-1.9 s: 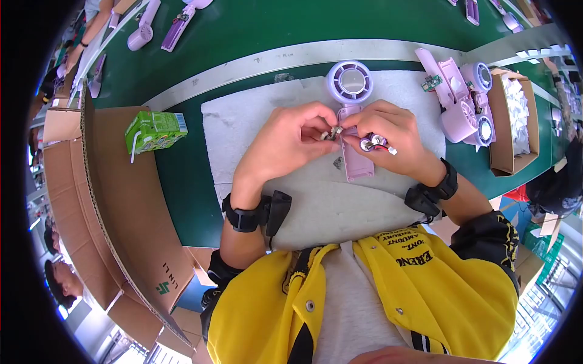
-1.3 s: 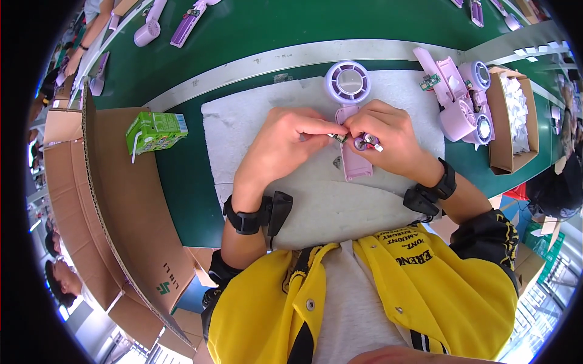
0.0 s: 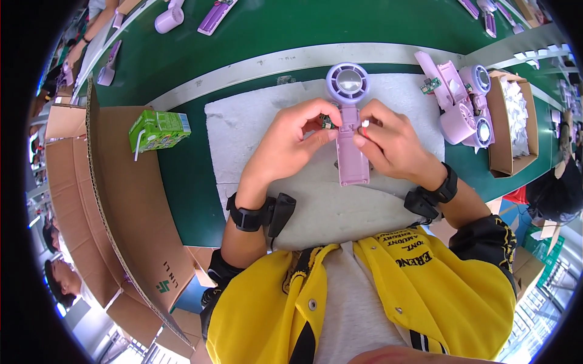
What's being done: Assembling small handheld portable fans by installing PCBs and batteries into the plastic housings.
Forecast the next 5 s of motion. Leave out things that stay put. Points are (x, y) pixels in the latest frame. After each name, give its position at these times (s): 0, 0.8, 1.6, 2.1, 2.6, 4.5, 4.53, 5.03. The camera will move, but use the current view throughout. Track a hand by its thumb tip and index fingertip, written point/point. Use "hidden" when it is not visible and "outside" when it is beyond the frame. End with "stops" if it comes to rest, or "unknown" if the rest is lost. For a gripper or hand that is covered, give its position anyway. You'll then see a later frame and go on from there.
purple battery pack with wires: (373, 130) (380, 146) (384, 139) (380, 145) (381, 142) (387, 135) (387, 135) (391, 142)
small green circuit board: (326, 122) (326, 128) (334, 130) (337, 125) (341, 124) (357, 124) (357, 124) (357, 133)
left hand: (334, 137)/(340, 121) (342, 136)/(344, 128) (340, 140)/(348, 125) (334, 141)/(342, 119) (334, 141)/(344, 120) (348, 142)/(352, 120) stops
right hand: (356, 138)/(365, 135) (357, 136)/(359, 134) (358, 139)/(356, 130) (355, 145)/(351, 137) (355, 140)/(351, 133) (362, 134)/(362, 117) (362, 134)/(363, 117) (366, 138)/(368, 127)

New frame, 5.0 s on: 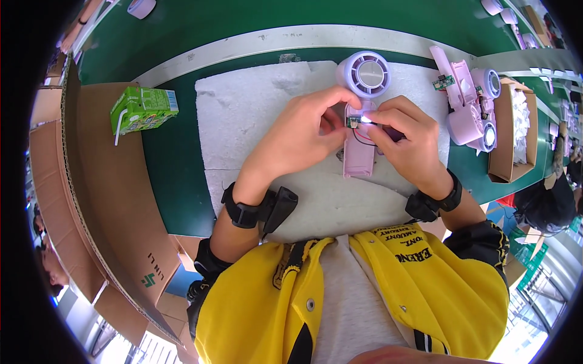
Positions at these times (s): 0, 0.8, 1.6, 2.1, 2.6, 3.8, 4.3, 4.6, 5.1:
lilac handheld fan housing: (362, 116) (361, 113) (349, 102) (347, 99) (348, 100) (357, 98) stops
purple battery pack with wires: (394, 133) (392, 125) (386, 122) (379, 120) (380, 121) (390, 127) (400, 153) (400, 149) (373, 151)
small green circuit board: (358, 121) (360, 119) (348, 107) (346, 105) (347, 107) (353, 107) (357, 109) stops
left hand: (345, 131)/(355, 110) (340, 122)/(363, 111) (338, 118)/(357, 101) (335, 116)/(355, 100) (335, 117)/(356, 99) (339, 112)/(359, 96) (344, 118)/(362, 99) (347, 121)/(363, 100) (349, 121)/(362, 100)
right hand: (367, 127)/(370, 115) (368, 123)/(376, 108) (394, 140)/(394, 123) (393, 135)/(393, 128) (394, 138)/(396, 132) (385, 137)/(377, 107) (406, 182)/(375, 118) (406, 191)/(376, 120) (378, 184)/(365, 129)

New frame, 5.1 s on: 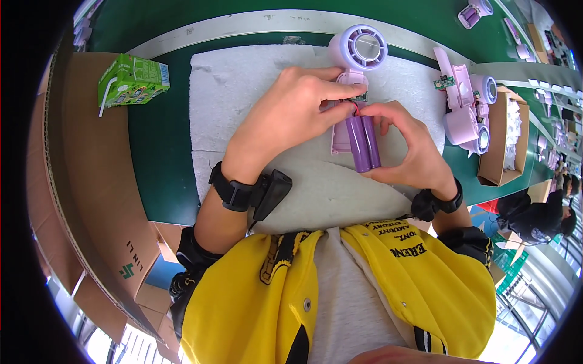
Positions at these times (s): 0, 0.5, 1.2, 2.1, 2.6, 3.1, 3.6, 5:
lilac handheld fan housing: (353, 91) (354, 91) (356, 91) (340, 86) (328, 78) outside outside outside
lilac handheld fan housing: hidden hidden hidden outside outside outside (475, 5) (404, 106)
purple battery pack with wires: (363, 143) (358, 137) (355, 131) (337, 119) (327, 113) outside (169, 5) (169, 5)
small green circuit board: (358, 97) (361, 98) (362, 97) (347, 94) (333, 88) hidden hidden hidden
left hand: (345, 107)/(360, 87) (342, 103)/(365, 85) (342, 101)/(367, 86) (339, 122)/(350, 86) (324, 110)/(340, 79) (318, 77)/(323, 47) (331, 90)/(338, 77) (405, 101)/(394, 78)
right hand: (369, 176)/(360, 117) (359, 163)/(361, 116) (355, 156)/(363, 125) (341, 146)/(356, 107) (333, 144)/(334, 100) (369, 11)/outside outside/(484, 11) (399, 50)/(379, 10)

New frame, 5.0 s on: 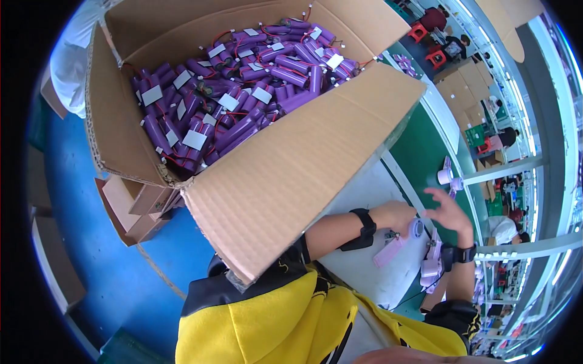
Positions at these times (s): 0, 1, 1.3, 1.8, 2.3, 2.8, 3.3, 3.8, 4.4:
lilac handheld fan housing: (400, 242) (404, 243) (399, 239) (390, 231) (391, 229) stops
purple battery pack with wires: (342, 67) (346, 66) (495, 123) (401, 239) (363, 250) (364, 249) (382, 253) (377, 254) (380, 250)
left hand: (403, 239)/(403, 225) (397, 245)/(400, 238) (395, 238)/(397, 233) (376, 232)/(381, 229) (372, 227)/(382, 226) (371, 223)/(386, 226) (374, 230)/(383, 228) (374, 232)/(382, 230) (381, 231)/(392, 223)
right hand: (425, 212)/(427, 190) (351, 71)/(351, 53) (486, 139)/(499, 113) (402, 230)/(403, 232) (377, 237)/(386, 236) (375, 239)/(387, 235) (392, 240)/(394, 240) (386, 242)/(388, 240) (386, 240)/(389, 236)

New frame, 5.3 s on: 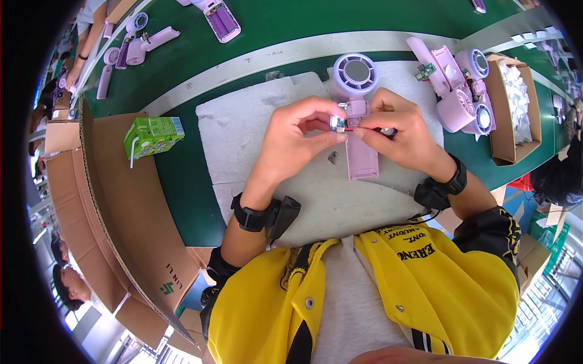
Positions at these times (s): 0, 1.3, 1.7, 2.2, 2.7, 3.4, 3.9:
purple battery pack with wires: (388, 131) (383, 127) (383, 127) (394, 125) (398, 128) (396, 131) (398, 144)
small green circuit board: (338, 123) (361, 117) (363, 118) (362, 115) (364, 124) (365, 120) (364, 128)
left hand: (342, 139)/(344, 118) (342, 128)/(350, 111) (342, 129)/(352, 114) (355, 136)/(357, 108) (354, 140)/(359, 109) (353, 129)/(364, 110) (348, 135)/(367, 118)
right hand: (360, 133)/(362, 128) (360, 127)/(359, 104) (360, 126)/(360, 104) (371, 123)/(370, 107) (377, 129)/(375, 114) (373, 125)/(374, 114) (389, 160)/(389, 142)

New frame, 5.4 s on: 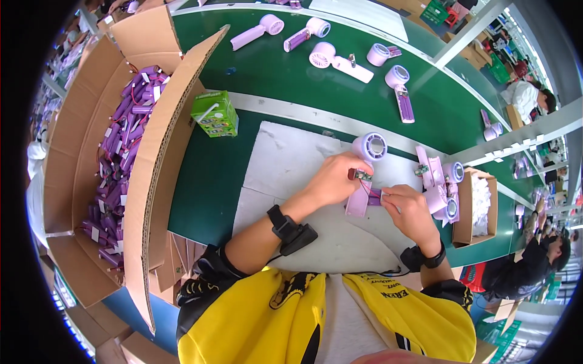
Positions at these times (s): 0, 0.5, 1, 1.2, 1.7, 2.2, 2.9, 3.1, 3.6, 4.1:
purple battery pack with wires: (375, 197) (379, 191) (383, 190) (383, 193) (380, 207) (381, 208) (363, 202) (361, 201) (356, 201) (357, 198)
white adhesive backing paper: (384, 194) (389, 205) (446, 118) (446, 118) (446, 118) (446, 118) (446, 118) (446, 118) (446, 118) hidden
left hand: (356, 181)/(370, 172) (358, 174)/(372, 165) (354, 169)/(369, 161) (355, 173)/(371, 163) (352, 178)/(368, 165) (351, 178)/(368, 165) (353, 177)/(367, 165) (351, 176)/(366, 166) (347, 173)/(369, 164) (352, 176)/(367, 166)
right hand: (385, 203)/(386, 197) (390, 195)/(391, 191) (419, 163)/(424, 143) (378, 201)/(378, 181) (385, 232)/(371, 184) (383, 238)/(371, 187) (363, 225)/(365, 185) (359, 224)/(363, 186) (355, 223)/(361, 186) (356, 221)/(361, 191)

